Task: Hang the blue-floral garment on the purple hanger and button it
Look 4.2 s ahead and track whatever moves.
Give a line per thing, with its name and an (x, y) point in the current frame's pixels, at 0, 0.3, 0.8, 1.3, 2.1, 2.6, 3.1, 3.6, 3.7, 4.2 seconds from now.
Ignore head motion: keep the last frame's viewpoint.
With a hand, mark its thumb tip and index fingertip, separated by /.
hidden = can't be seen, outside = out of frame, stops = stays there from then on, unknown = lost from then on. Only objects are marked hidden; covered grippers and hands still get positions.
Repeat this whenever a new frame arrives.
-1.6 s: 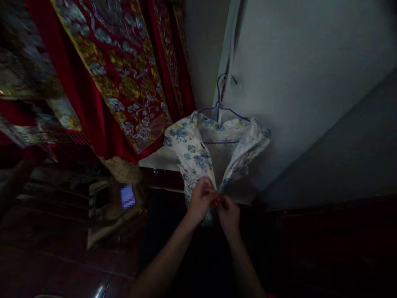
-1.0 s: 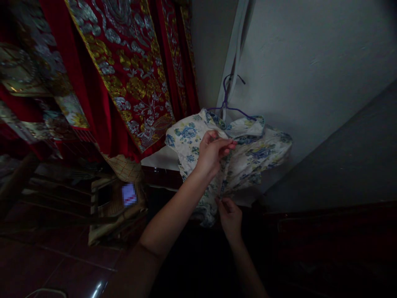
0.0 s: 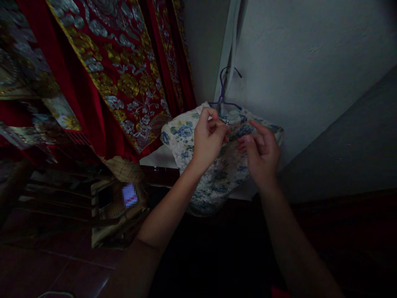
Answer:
white garment with blue floral print: (223, 161) (221, 161) (223, 158) (232, 156) (231, 170) (199, 188) (213, 202) (216, 216) (221, 206) (194, 178)
left hand: (230, 126)/(219, 116) (232, 128)/(222, 115) (232, 131)/(221, 115) (225, 156)/(220, 136) (204, 125)/(203, 124) (177, 163)/(180, 165) (221, 219)/(222, 203) (214, 200)/(209, 214) (209, 195)/(201, 208) (183, 167)/(187, 167)
right hand: (245, 138)/(248, 123) (233, 129)/(228, 124) (234, 124)/(232, 128) (290, 88)/(282, 99) (296, 169)/(288, 172) (231, 182)/(233, 180) (218, 178)/(215, 186) (224, 212)/(222, 213) (237, 191)/(232, 191) (221, 136)/(217, 135)

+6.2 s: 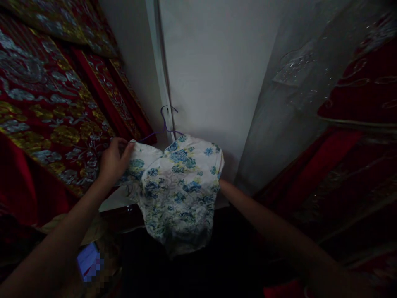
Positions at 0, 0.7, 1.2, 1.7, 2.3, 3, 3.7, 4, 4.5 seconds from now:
white garment with blue floral print: (177, 190) (176, 163) (110, 249) (176, 192) (180, 190) (176, 182) (183, 182) (178, 181) (179, 178)
purple wire hanger: (166, 131) (139, 129) (133, 175) (191, 131) (177, 133) stops
left hand: (133, 144)/(129, 141) (139, 134)/(134, 145) (158, 138)/(164, 162) unknown

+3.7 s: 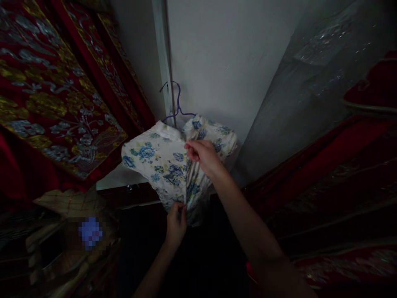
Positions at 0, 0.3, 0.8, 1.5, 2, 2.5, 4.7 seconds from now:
white garment with blue floral print: (180, 167) (174, 165) (176, 162) (181, 193) (181, 210) (167, 191) (192, 159)
purple wire hanger: (179, 113) (179, 113) (179, 113) (179, 113) (179, 113) (179, 113) (178, 92)
left hand: (185, 207)/(186, 209) (181, 185)/(183, 181) (155, 120)/(156, 123) (158, 181)/(162, 181) (178, 188)/(184, 182) (146, 191)/(144, 191) (131, 101)/(144, 105)
right hand: (186, 139)/(186, 149) (180, 124)/(180, 138) (184, 147)/(184, 157) (189, 188)/(191, 200) (178, 196)/(177, 190) (185, 147)/(186, 152) (244, 136)/(236, 139)

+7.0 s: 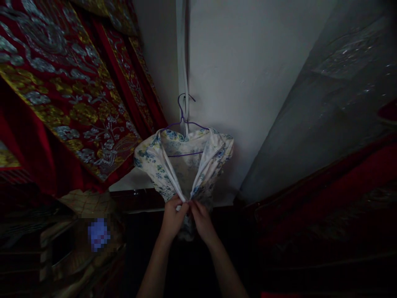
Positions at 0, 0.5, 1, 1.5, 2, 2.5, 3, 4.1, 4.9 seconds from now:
white garment with blue floral print: (185, 174) (178, 174) (191, 169) (188, 170) (183, 174) (182, 175) (202, 207) (184, 184) (183, 186)
left hand: (188, 202)/(189, 213) (191, 206)/(193, 218) (196, 207)/(199, 210) (191, 203)/(194, 206) (187, 140)/(189, 140) (132, 181)/(133, 186) (198, 195)/(202, 197) (151, 176)/(150, 181) (156, 146)/(163, 140)
right hand: (189, 202)/(187, 211) (193, 203)/(194, 212) (197, 198)/(195, 211) (188, 133)/(185, 142) (191, 141)/(189, 150) (198, 190)/(197, 199) (204, 191)/(196, 200) (208, 154)/(208, 159) (213, 157)/(208, 145)

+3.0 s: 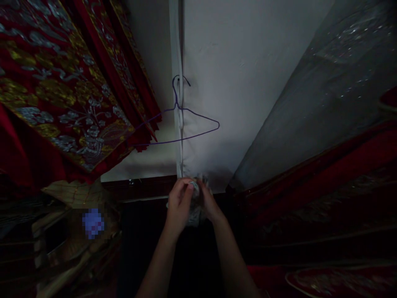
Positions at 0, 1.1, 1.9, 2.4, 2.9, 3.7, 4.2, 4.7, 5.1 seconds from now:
white garment with blue floral print: (195, 195) (178, 174) (176, 176) (186, 162) (183, 164) (181, 217) (172, 169) (175, 167) (175, 167)
purple wire hanger: (177, 108) (177, 108) (178, 107) (177, 104) (175, 105) (167, 160) (206, 110) (180, 108) (187, 109)
left hand: (191, 184)/(195, 186) (143, 166)/(142, 171) (147, 134)/(155, 128) (136, 120)/(140, 119) (133, 119)/(138, 123) (187, 150)/(189, 153) unknown
right hand: (197, 181)/(190, 189) (202, 144)/(202, 148) (207, 146)/(203, 134) (226, 126)/(226, 134) (242, 122)/(225, 128) (184, 177)/(183, 144) (204, 151)/(217, 132) (202, 155)/(205, 130) (182, 181)/(184, 190)

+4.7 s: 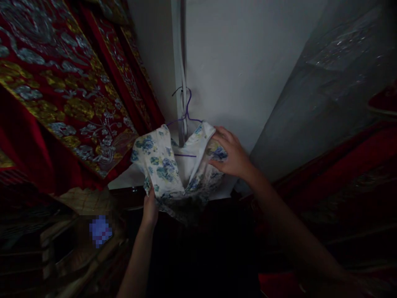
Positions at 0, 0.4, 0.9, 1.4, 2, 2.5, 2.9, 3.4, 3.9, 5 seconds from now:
white garment with blue floral print: (181, 172) (181, 173) (181, 172) (177, 172) (191, 167) (198, 166) (191, 161) (189, 181) (214, 207) (184, 195)
purple wire hanger: (187, 118) (195, 119) stops
left hand: (155, 184)/(156, 181) (161, 193)/(165, 188) (165, 196)/(169, 191) (163, 197)/(159, 192) (198, 203)/(199, 206) (196, 165)/(186, 147) (152, 117)/(153, 121) (155, 185)/(153, 186) (214, 201)/(214, 202) (157, 203)/(155, 196)
right hand: (207, 160)/(209, 136) (189, 186)/(190, 195) (194, 192)/(194, 194) (194, 196)/(196, 204) (198, 169)/(198, 178) (205, 134)/(203, 146) (199, 156)/(199, 167) (197, 195)/(200, 209) (212, 185)/(201, 200) (214, 162)/(213, 162)

